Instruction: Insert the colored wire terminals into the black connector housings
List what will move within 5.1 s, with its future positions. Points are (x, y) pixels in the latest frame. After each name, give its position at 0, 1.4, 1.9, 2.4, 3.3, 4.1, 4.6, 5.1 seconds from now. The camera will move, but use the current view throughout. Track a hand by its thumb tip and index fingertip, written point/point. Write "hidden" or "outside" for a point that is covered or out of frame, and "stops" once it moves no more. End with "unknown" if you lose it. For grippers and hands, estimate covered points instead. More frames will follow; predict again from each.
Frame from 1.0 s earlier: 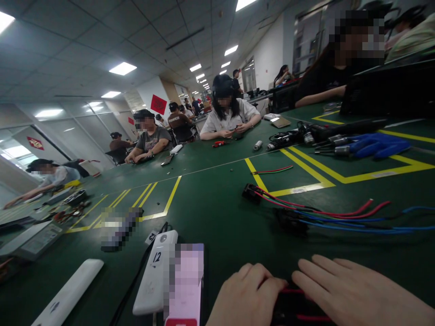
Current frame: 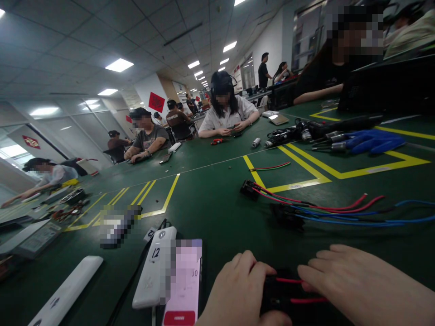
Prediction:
black connector housing: (277, 293) (280, 297) (281, 295) (275, 291) (274, 287) (267, 251) (258, 244) (259, 245)
red wire with terminal: (296, 282) (303, 284) (305, 284) (305, 256) (284, 234) stops
red wire with terminal: (313, 301) (320, 303) (322, 304) (319, 298) hidden (285, 254) (276, 243) (281, 246)
left hand: outside/(275, 275) outside/(277, 277) outside/(277, 280) outside/(272, 278) (275, 322)/(272, 273) (263, 271)/(262, 244) (252, 262)/(256, 239) (257, 260)/(258, 243)
right hand: (324, 278)/(297, 282) (331, 278)/(304, 279) (342, 273)/(307, 279) (332, 256)/(299, 259) unknown

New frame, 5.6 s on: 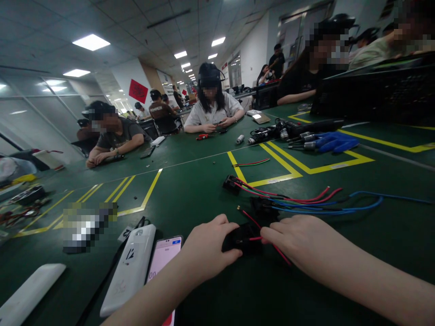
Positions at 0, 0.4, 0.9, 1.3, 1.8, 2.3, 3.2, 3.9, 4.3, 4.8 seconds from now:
red wire with terminal: (260, 239) (259, 243) (260, 244) (260, 247) (260, 247) (260, 247) (269, 255) (268, 253) (263, 250) (267, 252)
left hand: (236, 255)/(239, 239) (237, 259)/(241, 244) (241, 261)/(241, 239) (238, 263)/(241, 241) (238, 264)/(240, 240) (241, 265)/(239, 241) (249, 268)/(242, 241) (249, 267)/(241, 242) (248, 269)/(241, 241) (246, 270)/(242, 242)
right hand: (274, 235)/(264, 244) (272, 236)/(265, 247) (270, 240)/(266, 252) (268, 241)/(266, 254) (268, 245)/(267, 257) (273, 240)/(267, 255) (288, 245)/(271, 261) (288, 244)/(272, 260) (283, 239)/(266, 254) (282, 246)/(275, 260)

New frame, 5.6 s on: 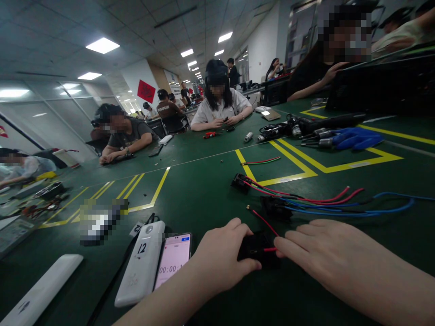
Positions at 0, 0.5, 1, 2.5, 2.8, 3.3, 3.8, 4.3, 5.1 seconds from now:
red wire with terminal: (275, 249) (282, 258) hidden hidden (283, 255) (284, 256) (275, 250) (284, 259) (264, 220)
right hand: (290, 240)/(281, 253) (300, 255)/(291, 269) unknown

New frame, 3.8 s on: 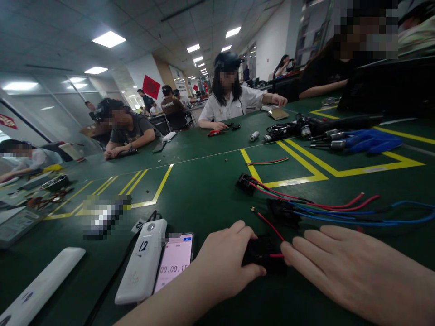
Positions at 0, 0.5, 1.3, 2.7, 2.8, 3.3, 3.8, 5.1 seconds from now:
black connector housing: (260, 253) (260, 252) (257, 257) (253, 237) (247, 215) stops
red wire with terminal: (281, 256) (290, 265) (269, 223) (276, 210) stops
black connector housing with blue wires: (283, 212) (283, 212) (283, 212) (263, 292) (262, 281) (254, 250) (258, 272) (262, 266)
long blue wire: (368, 221) (368, 221) (368, 221) (411, 255) (416, 261) (401, 251) (336, 294) (353, 242)
blue wire with terminal: hidden hidden hidden hidden hidden hidden (315, 308) (320, 283)
left hand: (265, 279)/(255, 249) (265, 279)/(256, 248) (253, 276)/(257, 248) (248, 250)/(245, 221) (247, 245)/(242, 222) (262, 281)/(253, 236) (261, 305)/(260, 260) (262, 294)/(259, 255)
right hand: (302, 249)/(283, 257) (330, 265)/(293, 267) (293, 232)/(265, 218) (295, 298)/(272, 280) (291, 288)/(269, 271) (286, 261)/(271, 251) (289, 236)/(299, 247) (295, 262)/(306, 278)

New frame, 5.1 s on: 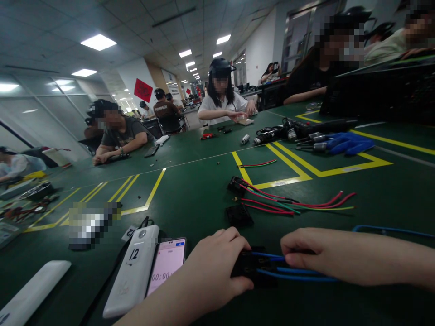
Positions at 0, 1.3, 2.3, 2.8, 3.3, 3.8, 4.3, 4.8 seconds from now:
long blue wire: (333, 237) (322, 227) (325, 228) (323, 228) (335, 235) stops
blue wire with terminal: (306, 278) (297, 274) (303, 275) (304, 274) (305, 273) (284, 279) (286, 278) (289, 276)
right hand: (283, 259)/(293, 274) (285, 243)/(292, 261) (290, 247)/(299, 265) (282, 225)/(288, 240) (284, 226)/(282, 242) (305, 284)/(289, 293) (310, 291)/(296, 300) (311, 290)/(295, 289)

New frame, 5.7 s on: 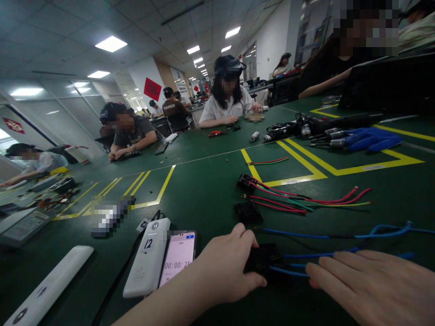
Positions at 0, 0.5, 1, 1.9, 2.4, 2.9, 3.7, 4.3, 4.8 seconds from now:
black connector housing with blue wires: (264, 260) (263, 259) (264, 259) (263, 260) (262, 259) (263, 259) (262, 263) (264, 265) (263, 269)
blue wire with terminal: hidden hidden hidden (308, 281) (303, 272) (305, 274) (291, 237) (301, 239) (301, 239)
blue wire with terminal: (319, 254) (320, 253) (319, 253) (319, 253) (317, 252) (318, 252) (300, 259) (295, 260) (317, 268)
left hand: (264, 294)/(257, 255) (264, 292)/(255, 255) (263, 291)/(255, 255) (263, 291)/(256, 255) (262, 291)/(255, 255) (263, 292)/(255, 256) (256, 290)/(254, 258) (262, 289)/(258, 259) (258, 290)/(259, 257)

